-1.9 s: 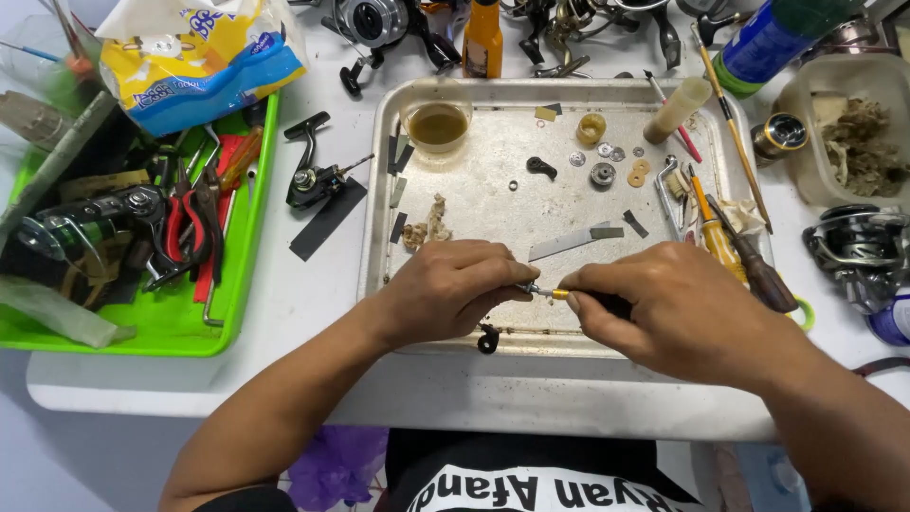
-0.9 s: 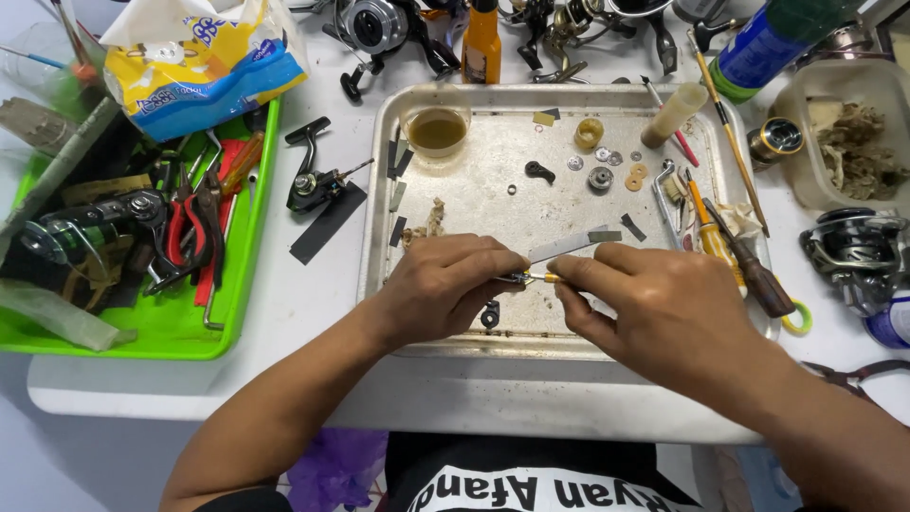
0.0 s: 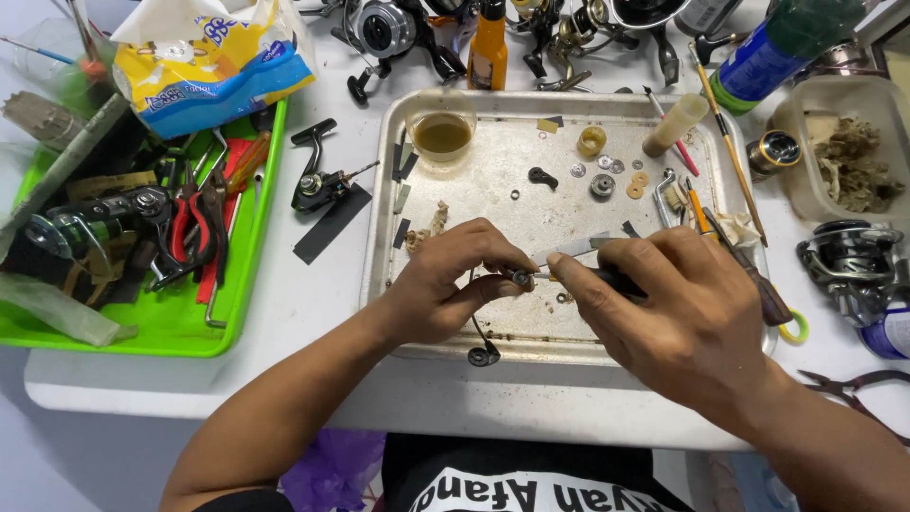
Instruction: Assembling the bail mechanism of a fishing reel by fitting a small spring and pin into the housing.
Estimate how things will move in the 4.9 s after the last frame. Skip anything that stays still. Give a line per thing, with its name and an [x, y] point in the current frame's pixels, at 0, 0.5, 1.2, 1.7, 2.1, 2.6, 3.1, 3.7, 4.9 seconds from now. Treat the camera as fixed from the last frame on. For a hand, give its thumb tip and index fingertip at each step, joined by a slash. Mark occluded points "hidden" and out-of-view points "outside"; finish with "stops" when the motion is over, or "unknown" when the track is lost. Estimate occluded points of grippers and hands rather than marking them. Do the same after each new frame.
curved bail wire with black end and line roller: [475, 323] [468, 332] [462, 349] [470, 338] [471, 348] [493, 322] [487, 325] [494, 303] [525, 283]
small black and orange screwdriver: [609, 279] [609, 283] [608, 287] [611, 285] [608, 290] [606, 287] [607, 282] [601, 282] [588, 293]
left hand: [521, 288]/[533, 268] [523, 286]/[535, 273] [527, 301]/[538, 291] [521, 290]/[533, 280] [526, 302]/[536, 286] [515, 292]/[527, 268] [511, 290]/[529, 270] [505, 275]/[523, 259] [511, 270]/[517, 274]
right hand: [575, 273]/[554, 261] [575, 269]/[561, 265] [569, 292]/[560, 283] [560, 288]/[562, 274] [568, 292]/[558, 286] [554, 292]/[548, 278] [554, 294]/[550, 279] [564, 269]/[550, 263] [552, 302]/[539, 277]

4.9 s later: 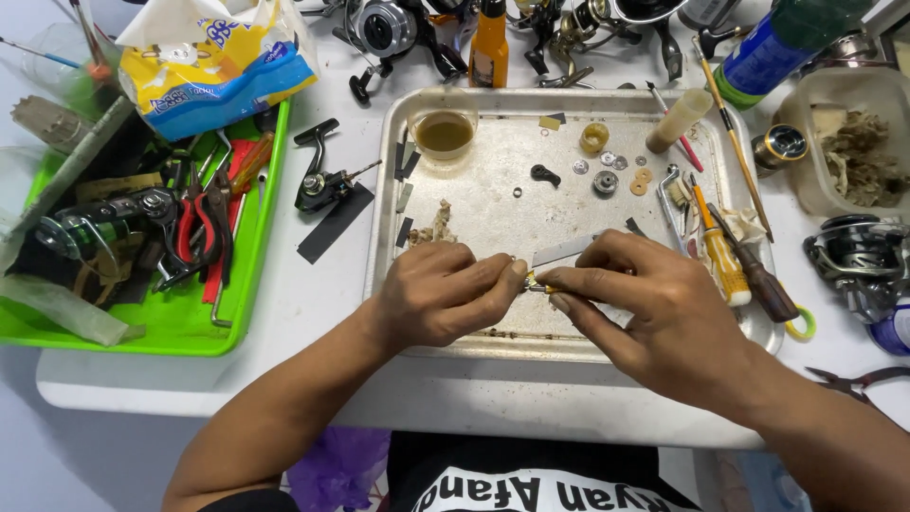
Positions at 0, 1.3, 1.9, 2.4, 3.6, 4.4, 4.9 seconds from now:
curved bail wire with black end and line roller: [526, 282] [502, 274] [526, 279] [501, 274] [532, 282] [494, 268] [491, 264]
small black and orange screwdriver: [590, 292] [591, 264] [592, 292] [594, 264] [589, 295] [599, 269] [593, 269]
left hand: [513, 269]/[519, 273] [512, 276]/[519, 255] [522, 277]/[518, 270] stops
right hand: [553, 301]/[541, 276] [568, 261]/[543, 247] [550, 290]/[541, 272] [568, 265]/[552, 252] [553, 289]/[559, 281] [579, 273]/[557, 256] [579, 273]/[546, 260]

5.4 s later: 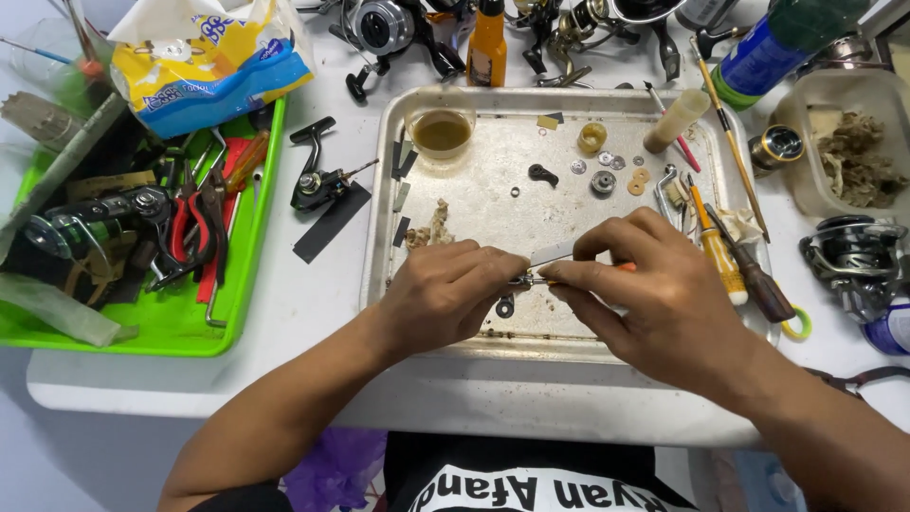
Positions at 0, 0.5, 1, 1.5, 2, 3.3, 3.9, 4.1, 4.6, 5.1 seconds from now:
curved bail wire with black end and line roller: [509, 289] [489, 262] [503, 303] [482, 310] [483, 326] [525, 304] [493, 276] [493, 280] [506, 296] [521, 287]
small black and orange screwdriver: [604, 273] [592, 262] [592, 279] [606, 280] [581, 288] [603, 273] [605, 256] [591, 271] [581, 289] [600, 276]
left hand: [515, 276]/[527, 268] [518, 275]/[524, 266] [507, 262]/[521, 264] [514, 273]/[533, 262] [527, 297]/[539, 279] [535, 311]/[546, 298] [529, 291]/[526, 263] [527, 286]/[518, 262] [526, 292]/[521, 266] [533, 286]/[533, 267]
right hand: [554, 283]/[549, 268] [557, 259]/[544, 252] [554, 287]/[542, 266] [571, 287]/[587, 266] [559, 291]/[573, 279] [580, 288]/[565, 290] [587, 264]/[587, 250] [570, 280]/[572, 267] [555, 292]/[558, 279] [575, 283]/[577, 269]

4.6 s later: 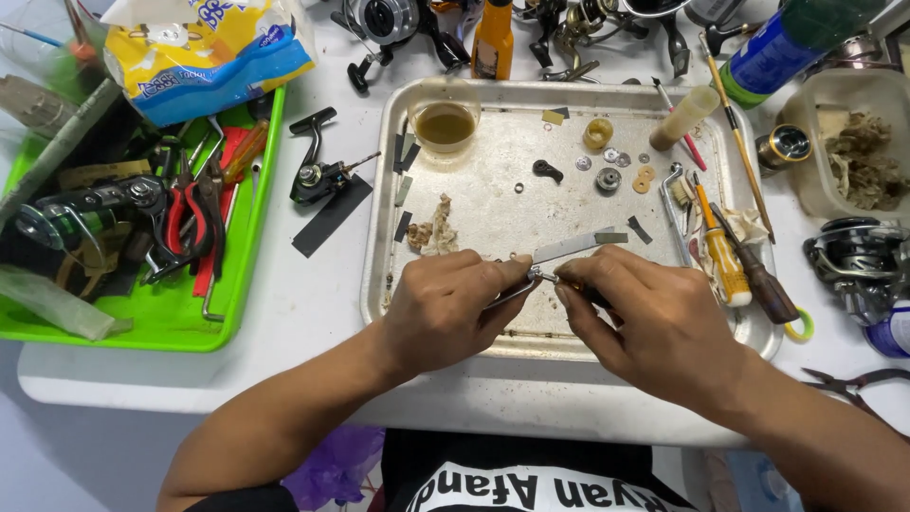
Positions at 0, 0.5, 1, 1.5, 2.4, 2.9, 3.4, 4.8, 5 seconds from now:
curved bail wire with black end and line roller: [509, 294] [525, 286] [533, 291] [544, 303] [538, 304] [540, 311] [542, 318] [530, 296] [532, 297]
small black and orange screwdriver: [586, 289] [605, 276] hidden hidden hidden hidden hidden hidden hidden
left hand: [529, 290]/[526, 264] [537, 285]/[538, 266] [536, 294]/[552, 273] [530, 302]/[554, 284] [538, 306]/[549, 283] [541, 318]/[554, 294] [541, 323]/[552, 310] [545, 303]/[542, 276] [536, 301]/[538, 274]
right hand: [560, 291]/[562, 278] [580, 282]/[582, 269] [551, 318]/[572, 268] [545, 314]/[586, 284] [546, 313]/[576, 281] [547, 313]/[596, 290] [543, 321]/[588, 290] [558, 296]/[586, 295] [559, 301]/[579, 300]

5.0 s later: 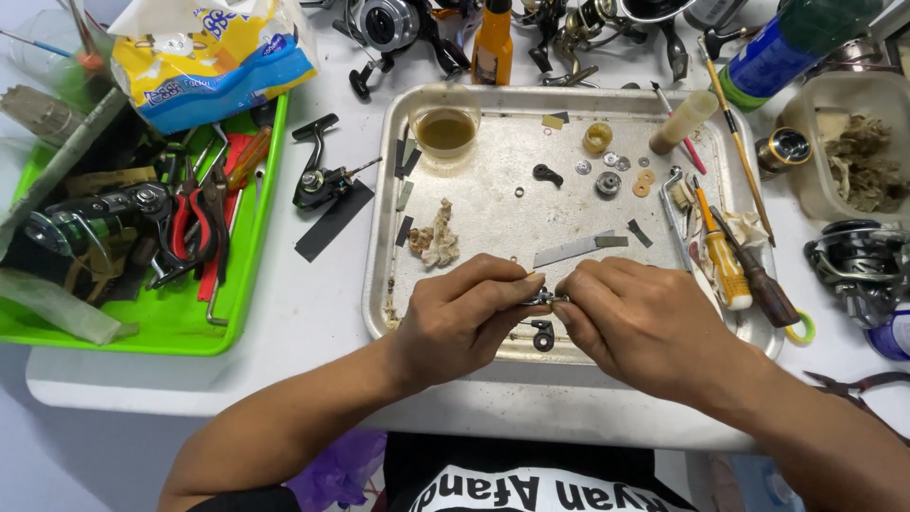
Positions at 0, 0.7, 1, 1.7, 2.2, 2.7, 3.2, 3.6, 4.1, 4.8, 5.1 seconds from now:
curved bail wire with black end and line roller: [532, 302] [538, 303] [534, 300] [533, 298] [537, 300] [498, 270] [463, 271] [424, 252] [424, 255] [478, 285] [469, 276]
small black and orange screwdriver: hidden hidden hidden hidden hidden [572, 270] [571, 229] hidden hidden hidden hidden
crumpled stained tissue: [435, 239] [435, 239] [435, 239] [435, 239] [435, 239] [435, 239] [435, 239] [435, 239] [431, 249] [541, 293] [528, 277]
left hand: [535, 306]/[537, 280] [537, 301]/[546, 287] [530, 302]/[535, 278] [534, 301]/[536, 277] [529, 304]/[538, 280] [525, 278]/[523, 255] [499, 226]/[502, 209] [433, 180]/[444, 168] [440, 179]/[449, 165] [532, 281]/[523, 253] [514, 261]/[507, 254]
right hand: [559, 305]/[578, 305] [565, 305]/[543, 336] [557, 308]/[571, 333] [557, 308]/[566, 320] [558, 312]/[578, 342] [581, 282]/[581, 301] [585, 243]/[576, 217] [551, 226]/[542, 213] [477, 239]/[444, 236] [548, 268]/[539, 253] [556, 294]/[549, 232]

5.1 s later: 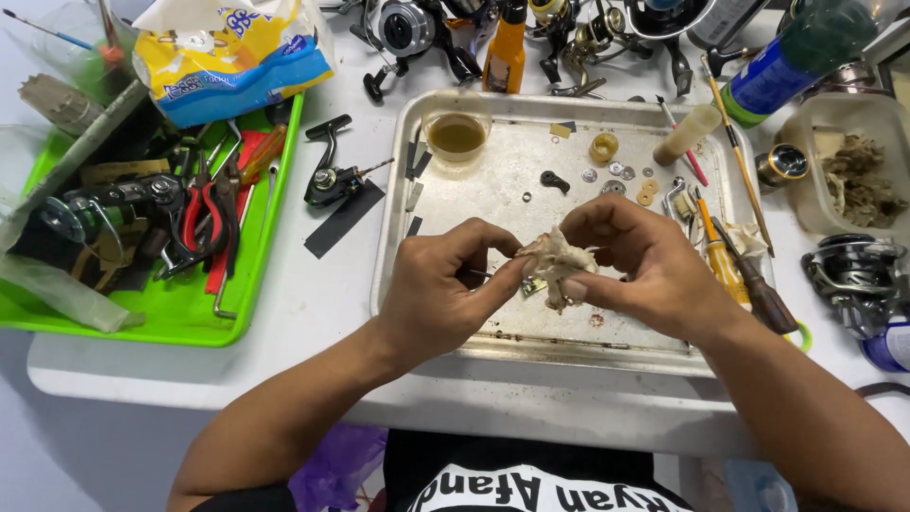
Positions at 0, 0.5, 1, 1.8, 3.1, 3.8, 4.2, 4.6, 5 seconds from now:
curved bail wire with black end and line roller: [481, 274] [494, 259] [495, 266] [548, 276] [498, 277] [456, 254] [450, 254] [457, 227] [458, 227]
crumpled stained tissue: [556, 265] [576, 268] [575, 281] [565, 290] [568, 281] [571, 310] [570, 321] [592, 315] [587, 282]
left hand: [525, 261]/[518, 254] [527, 276]/[523, 256] [535, 281]/[534, 273] [538, 289]/[541, 294] [532, 284]/[527, 281] [534, 300]/[520, 323] [529, 308]/[510, 336] [523, 310]/[511, 320] [541, 300]/[545, 274]
right hand: [564, 295]/[558, 235] [571, 270]/[567, 244] [564, 273]/[550, 258] [552, 291]/[552, 265] [555, 276]/[553, 279] [556, 295]/[548, 287] [555, 301]/[550, 298] [539, 305]/[545, 302] [553, 288]/[562, 305]

